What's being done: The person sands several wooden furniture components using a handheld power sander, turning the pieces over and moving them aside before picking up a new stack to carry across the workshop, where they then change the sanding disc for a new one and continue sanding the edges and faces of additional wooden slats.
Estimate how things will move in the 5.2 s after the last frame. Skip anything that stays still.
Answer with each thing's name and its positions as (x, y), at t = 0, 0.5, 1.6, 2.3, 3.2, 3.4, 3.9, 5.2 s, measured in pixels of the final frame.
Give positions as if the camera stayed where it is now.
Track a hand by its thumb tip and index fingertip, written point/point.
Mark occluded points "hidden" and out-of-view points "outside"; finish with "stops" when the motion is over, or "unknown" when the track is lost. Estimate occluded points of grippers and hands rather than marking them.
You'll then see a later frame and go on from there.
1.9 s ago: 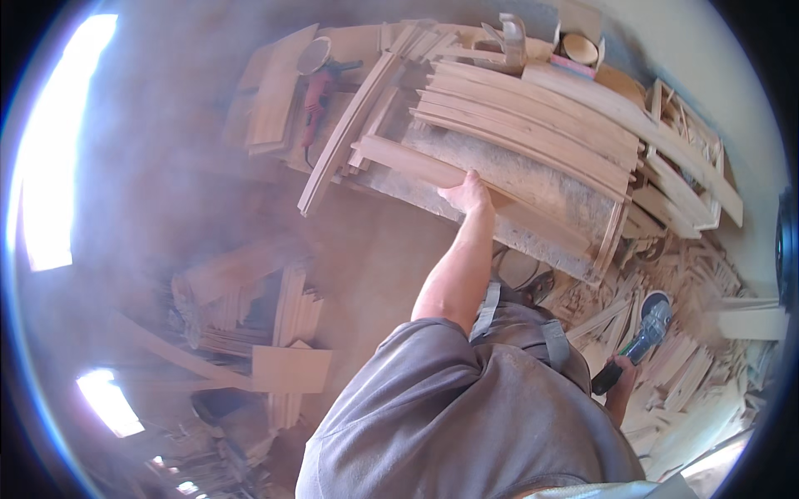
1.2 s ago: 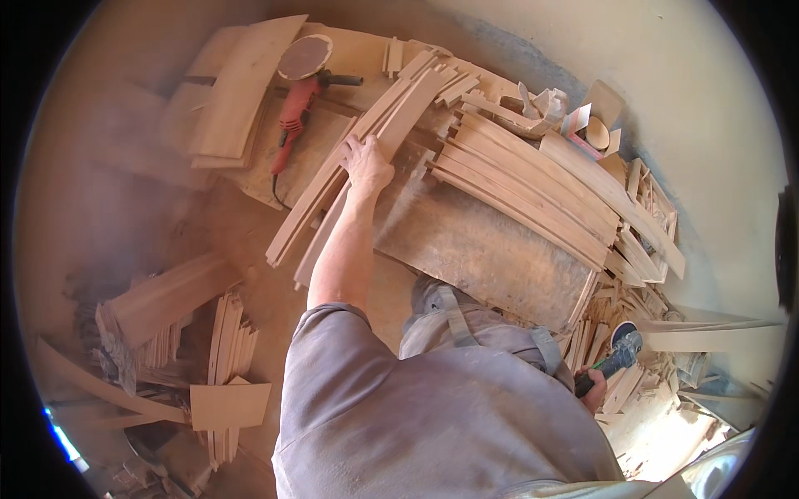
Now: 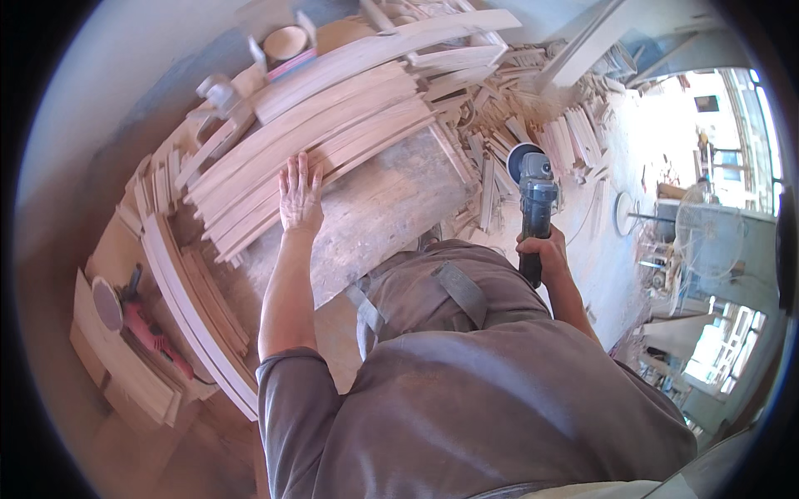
blue-grey handheld disc sander: (536, 210) (543, 212) (487, 172) (491, 176) (478, 164) (483, 167) (491, 167) (495, 187)
bunch of knotted wooden slats: (322, 177) (349, 195) (374, 212) (375, 215) (368, 208) (367, 209) (366, 212) (360, 211)
left hand: (311, 196)/(316, 168) (338, 218)/(344, 185) (373, 239)/(363, 205) (373, 239)/(365, 206) (354, 232)/(354, 212) (354, 234)/(354, 213) (355, 235)/(352, 213) (324, 223)/(320, 229)
right hand: (524, 246)/(524, 235) (544, 242)/(543, 231) (497, 201)/(491, 190) (497, 205)/(492, 194) (490, 193)/(484, 181) (496, 196)/(490, 185) (495, 193)/(490, 182) (499, 215)/(496, 205)

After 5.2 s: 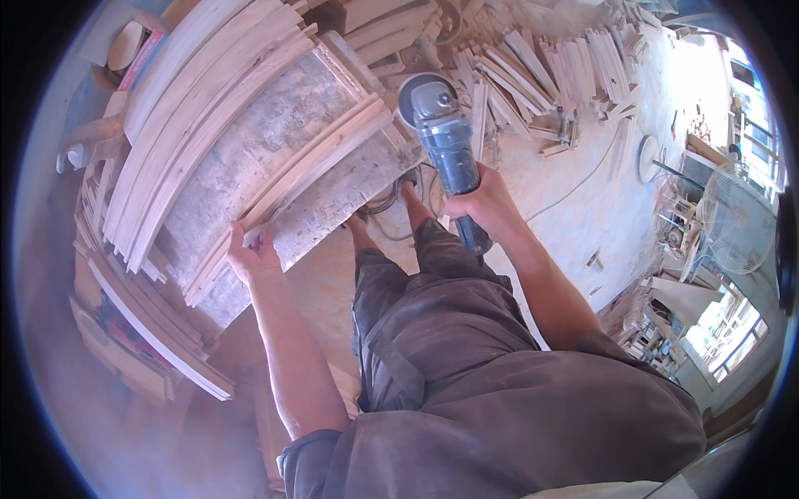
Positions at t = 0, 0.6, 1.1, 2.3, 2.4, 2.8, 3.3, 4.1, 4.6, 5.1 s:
blue-grey handheld disc sander: (448, 156) (459, 155) (431, 122) (456, 123) (462, 124) (455, 121) (427, 104) (444, 98) (567, 158) (534, 141)
bunch of knotted wooden slats: (277, 191) (274, 184) (266, 174) (259, 168) (255, 164) (256, 155) (265, 162) (262, 170) (250, 179) (201, 223)
left hand: (232, 221)/(238, 220) (223, 205)/(236, 209) (214, 195)/(235, 219) (219, 188)/(220, 209) (226, 184)/(216, 193) (278, 158)/(266, 135) (284, 174)/(265, 143) (292, 169)/(276, 129) (275, 176)/(253, 161) (190, 209)/(179, 210)
right hand: (449, 205)/(451, 182) (456, 204)/(458, 186) (438, 178)/(437, 153) (461, 172)/(460, 151) (464, 173)/(462, 152) (456, 175)/(451, 153) (433, 157)/(433, 135) (444, 156)/(445, 139) (557, 185)/(548, 167) (526, 184)/(521, 172)

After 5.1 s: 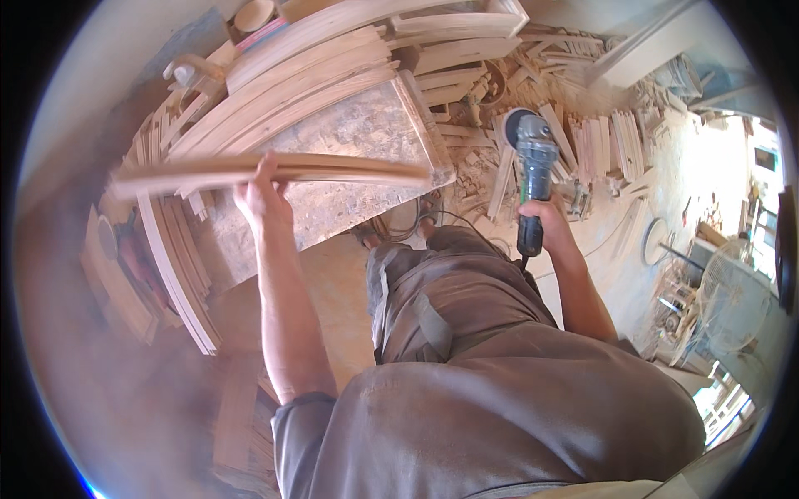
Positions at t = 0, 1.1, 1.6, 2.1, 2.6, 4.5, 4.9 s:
blue-grey handheld disc sander: (534, 177) (483, 172) (481, 172) (534, 182) (510, 201) (469, 167) (466, 177)
bunch of knotted wooden slats: (272, 171) (334, 188) (324, 197) (177, 271) (148, 265) (175, 251) (175, 251)
bunch of grooved wooden slats: (281, 112) (281, 112) (281, 112) (281, 112) (281, 112) (329, 193) (326, 197)
left hand: (270, 156)/(258, 156) (302, 188)/(297, 196) (298, 194)/(299, 196) (189, 238)/(190, 249) (168, 255)/(163, 255) (309, 208)/(321, 178) (309, 209)/(322, 179)
right hand: (524, 209)/(522, 201) (480, 208)/(483, 193) (487, 209)/(487, 200) (529, 198)/(524, 200) (503, 228)/(497, 228) (472, 206)/(475, 192) (469, 216)/(473, 201)

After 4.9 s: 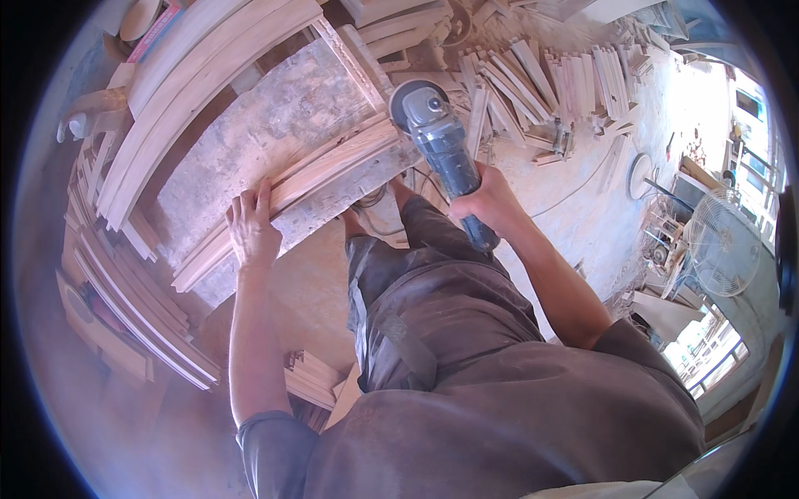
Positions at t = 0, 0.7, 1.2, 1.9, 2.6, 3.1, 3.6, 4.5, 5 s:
blue-grey handheld disc sander: (444, 156) (465, 164) (431, 146) (451, 159) (476, 166) (446, 155) (448, 155) (449, 156) (454, 149)
bunch of grooved wooden slats: (277, 196) (268, 181) (265, 173) (263, 176) (264, 179) (279, 185) (280, 185) (265, 161) (267, 161)
left hand: (261, 218)/(266, 181) (252, 204)/(254, 178) (250, 180)/(249, 171) (249, 180)/(248, 177) (221, 196)/(215, 189) (240, 201)/(241, 199) (241, 200)/(239, 199) (221, 160)/(230, 171) (225, 158)/(236, 165)
right hand: (454, 207)/(455, 184) (461, 210)/(461, 188) (435, 198)/(435, 174) (451, 208)/(453, 189) (469, 212)/(471, 193) (451, 206)/(453, 185) (454, 207)/(455, 185) (448, 206)/(449, 185) (461, 200)/(462, 179)

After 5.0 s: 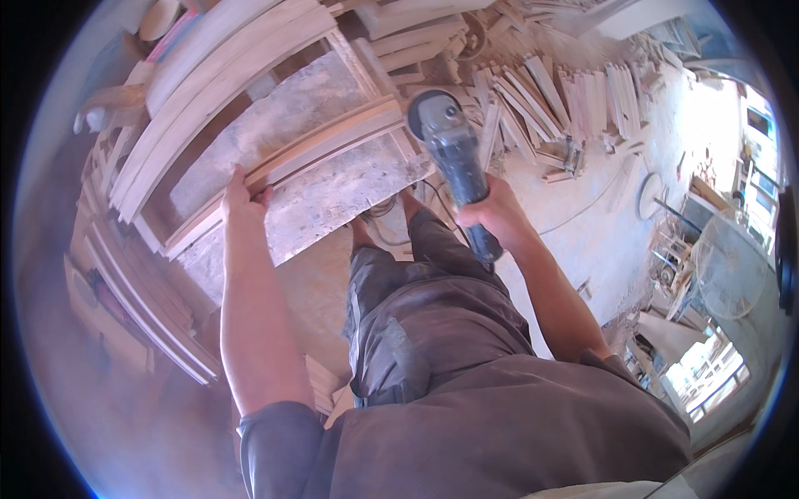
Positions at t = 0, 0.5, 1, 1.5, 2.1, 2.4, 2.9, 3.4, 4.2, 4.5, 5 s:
blue-grey handheld disc sander: (457, 165) (528, 178) (497, 184) (445, 236) (496, 287) (496, 281) (486, 186) (454, 160) (458, 176) (471, 170) (442, 145)
bunch of grooved wooden slats: (277, 168) (223, 236) (131, 322) (133, 314) (130, 308) stops
bunch of tenoned wooden slats: (208, 96) (208, 96) (208, 96) (208, 96) (208, 106) (239, 146) (285, 187) (293, 190) (292, 193) (290, 188) (282, 180)
left hand: (237, 163)/(247, 170) (212, 209)/(202, 240) (141, 295)/(119, 297) (150, 290)/(131, 300) (198, 130)/(203, 100) (221, 184)/(226, 148) (282, 210)/(276, 177) (307, 208)/(294, 175) (306, 209)/(294, 176) (299, 204)/(292, 166) (287, 197)/(287, 155)
right hand: (461, 215)/(464, 195) (522, 201)/(520, 197) (487, 220)/(482, 214) (434, 284)/(442, 268) (457, 326)/(470, 304) (463, 322)/(473, 305) (479, 232)/(484, 214) (453, 211)/(459, 190) (455, 225)/(457, 203) (462, 218)/(465, 198) (446, 194)/(448, 172)

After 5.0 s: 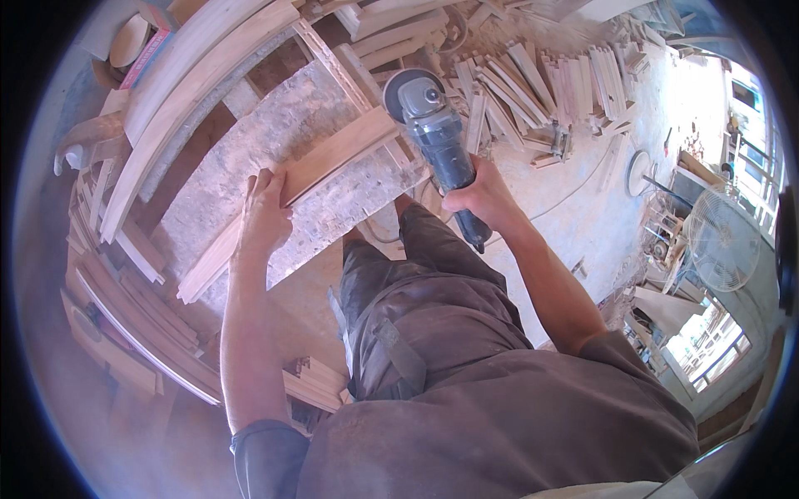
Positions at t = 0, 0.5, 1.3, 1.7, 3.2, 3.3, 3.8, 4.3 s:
blue-grey handheld disc sander: (439, 150) (449, 145) (457, 180) (480, 182) (459, 166) (462, 161) (438, 138) (442, 139)
bunch of tenoned wooden slats: (277, 195) (279, 193) (288, 206) (291, 205) (266, 177) stops
left hand: (284, 212)/(280, 168) (285, 214)/(282, 172) (294, 214)/(293, 187) (291, 216)/(290, 184) (289, 190)/(275, 151) (284, 190)/(273, 153) (268, 180)/(269, 153) (270, 191)/(266, 152)
right hand: (447, 200)/(447, 176) (453, 194)/(452, 171) (459, 232)/(460, 211) (476, 233)/(476, 210) (455, 215)/(456, 193) (458, 211)/(457, 188) (445, 193)/(445, 169) (451, 192)/(450, 169)

